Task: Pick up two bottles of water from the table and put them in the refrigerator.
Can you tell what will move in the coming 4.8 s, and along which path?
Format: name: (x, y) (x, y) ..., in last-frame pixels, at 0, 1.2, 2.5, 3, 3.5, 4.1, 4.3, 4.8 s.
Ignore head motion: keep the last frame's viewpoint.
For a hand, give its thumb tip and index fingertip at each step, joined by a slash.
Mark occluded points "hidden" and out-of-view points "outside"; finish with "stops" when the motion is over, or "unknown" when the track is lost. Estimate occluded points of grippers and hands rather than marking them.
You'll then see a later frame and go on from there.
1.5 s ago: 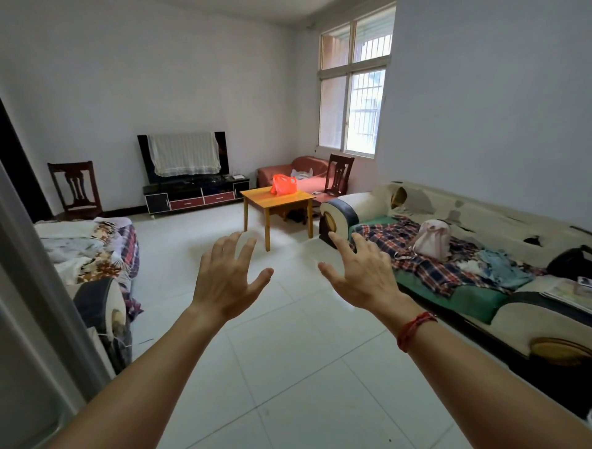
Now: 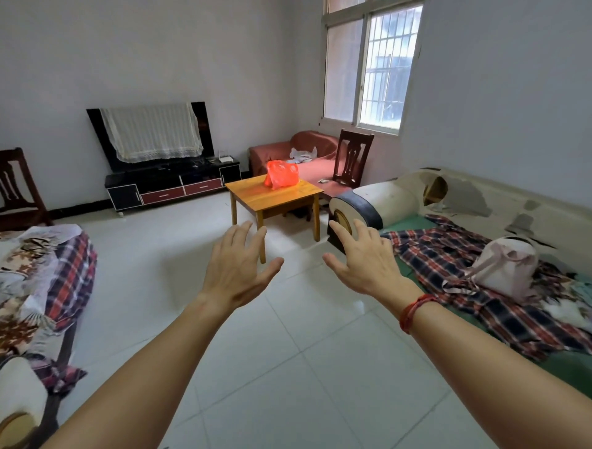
left hand: (279, 258)/(261, 231) (273, 162)/(266, 155) (285, 146)/(279, 145) (283, 146)/(279, 142) (283, 150)/(278, 149) (283, 156)/(278, 156) (283, 157)/(279, 157) (282, 168)/(279, 171)
right hand: (325, 250)/(334, 217) (295, 165)/(299, 154) (297, 148)/(299, 141) (294, 145)/(296, 141) (292, 152)/(293, 149) (290, 159)/(291, 158) (288, 160)/(290, 159) (282, 167)/(285, 171)

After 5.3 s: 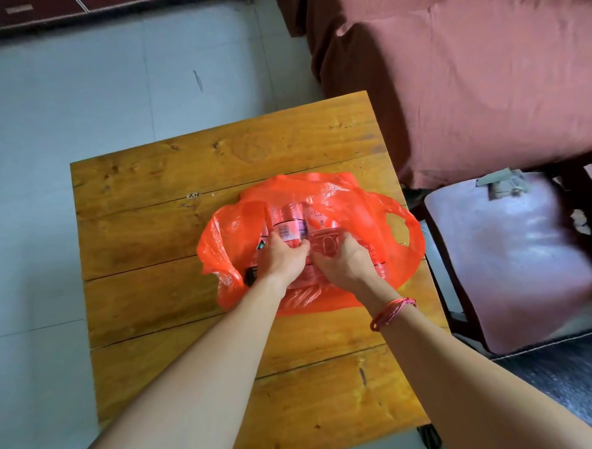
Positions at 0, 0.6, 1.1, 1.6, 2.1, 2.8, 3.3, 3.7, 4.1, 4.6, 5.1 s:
red-capped water bottle: (290, 228) (293, 235) (290, 251) (294, 272) hidden hidden hidden hidden hidden hidden hidden
white-capped water bottle: (324, 236) (326, 239) (329, 258) (360, 284) hidden hidden hidden hidden hidden hidden hidden
left hand: (308, 239)/(291, 235) (314, 241)/(290, 237) (310, 249)/(282, 251) (312, 298)/(282, 279) unknown
right hand: (311, 248)/(329, 245) (316, 250)/(331, 242) (309, 275)/(328, 260) (357, 333)/(362, 332) unknown

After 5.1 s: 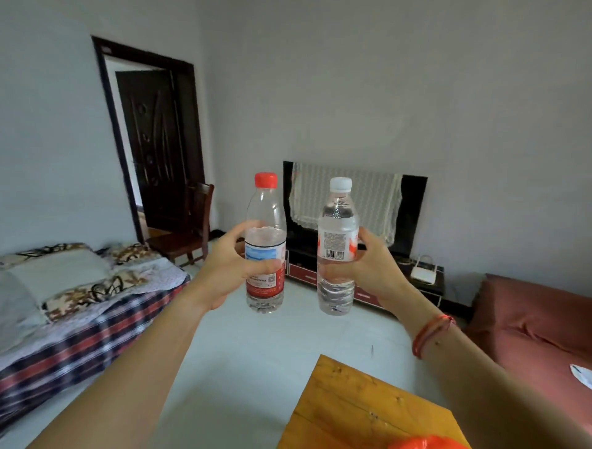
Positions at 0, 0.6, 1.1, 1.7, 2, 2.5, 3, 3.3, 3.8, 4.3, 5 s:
red-capped water bottle: (265, 245) (24, 279) outside hidden hidden hidden hidden hidden hidden hidden hidden
white-capped water bottle: (338, 248) (130, 260) outside hidden hidden hidden hidden hidden hidden hidden hidden
left hand: (278, 268)/(269, 228) (52, 304)/(28, 254) outside unknown
right hand: (322, 276)/(335, 241) (107, 294)/(128, 249) outside unknown

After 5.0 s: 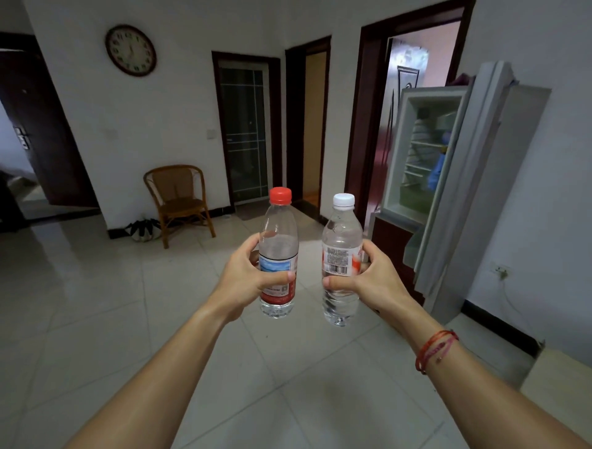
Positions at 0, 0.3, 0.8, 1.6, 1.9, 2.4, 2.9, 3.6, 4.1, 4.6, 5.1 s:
red-capped water bottle: (278, 255) (284, 219) (277, 190) (291, 166) (303, 159) (321, 155) (353, 155) (405, 166) (419, 177) (431, 183) (435, 200)
white-capped water bottle: (341, 261) (335, 226) (314, 197) (317, 174) (326, 168) (341, 162) (370, 164) (410, 180) (415, 187) (426, 190) (429, 207)
left hand: (295, 274)/(277, 231) (297, 232)/(283, 204) (285, 198)/(277, 181) (295, 169)/(292, 160) (306, 162)/(304, 153) (323, 160)/(323, 152) (352, 161)/(357, 152) (399, 174)/(411, 164) (410, 184)/(426, 176) (423, 188)/(437, 182) (427, 204)/(442, 200)
right hand: (325, 288)/(340, 251) (322, 244)/(332, 218) (302, 206)/(312, 191) (308, 177)/(317, 168) (318, 170)/(326, 162) (332, 164)/(341, 158) (361, 166)/(372, 161) (401, 181)/(414, 178) (407, 189)/(421, 187) (419, 191)/(433, 191) (421, 204)/(438, 209)

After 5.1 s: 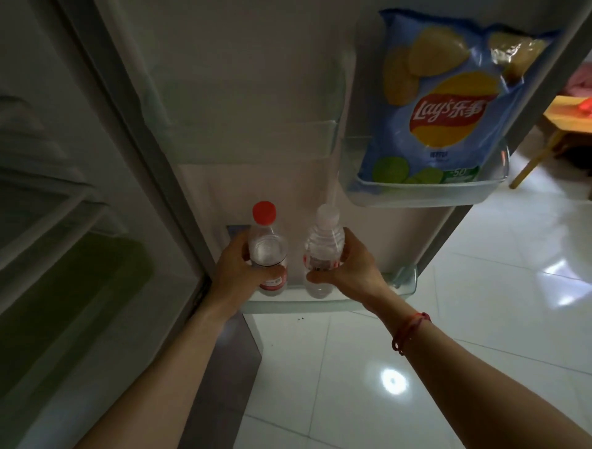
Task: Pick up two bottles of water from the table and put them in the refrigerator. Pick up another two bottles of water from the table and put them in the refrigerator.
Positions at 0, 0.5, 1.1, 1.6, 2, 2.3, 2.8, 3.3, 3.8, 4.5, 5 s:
red-capped water bottle: (268, 252) (322, 257) (343, 263) stops
white-capped water bottle: (324, 254) (374, 258) (389, 262) stops
left hand: (284, 272)/(270, 236) (338, 279)/(327, 243) (360, 282)/(350, 247) (361, 283)/(349, 248) (362, 285)/(350, 249) (363, 280)/(349, 250) (361, 282)/(336, 241) (367, 293)/(332, 240) (426, 287)/(387, 232) outside/(577, 269) outside
right hand: (304, 279)/(322, 238) (361, 281)/(375, 245) (377, 282)/(389, 252) (377, 287)/(390, 255) (381, 289)/(393, 255) (382, 279)/(403, 235) (399, 282)/(428, 235) (417, 290)/(448, 234) (479, 284)/(510, 228) outside outside

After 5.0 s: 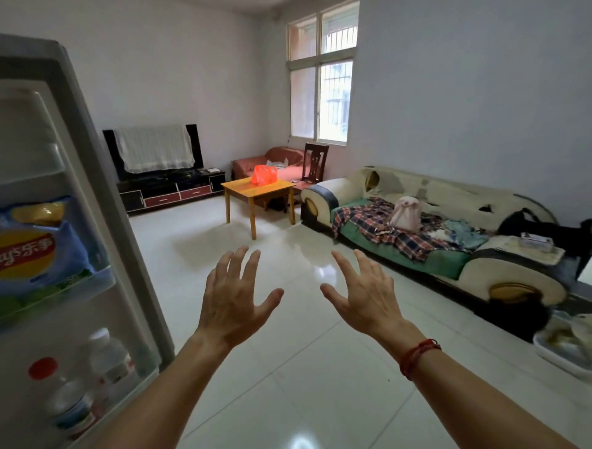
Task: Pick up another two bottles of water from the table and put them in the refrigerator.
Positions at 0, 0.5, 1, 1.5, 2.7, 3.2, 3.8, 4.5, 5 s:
left hand: (282, 289)/(257, 258) (312, 251)/(287, 226) (299, 221)/(280, 204) (279, 185)/(267, 174) (278, 162)/(271, 158) (275, 153)/(270, 150) (275, 149)/(270, 148) (271, 149)/(267, 148) (266, 150)/(262, 149)
right hand: (324, 282)/(336, 246) (344, 244)/(352, 213) (323, 216)/(328, 196) (298, 186)/(304, 171) (293, 164)/(295, 157) (286, 155)/(288, 150) (284, 152)/(286, 148) (278, 152)/(279, 148) (273, 151)/(275, 147)

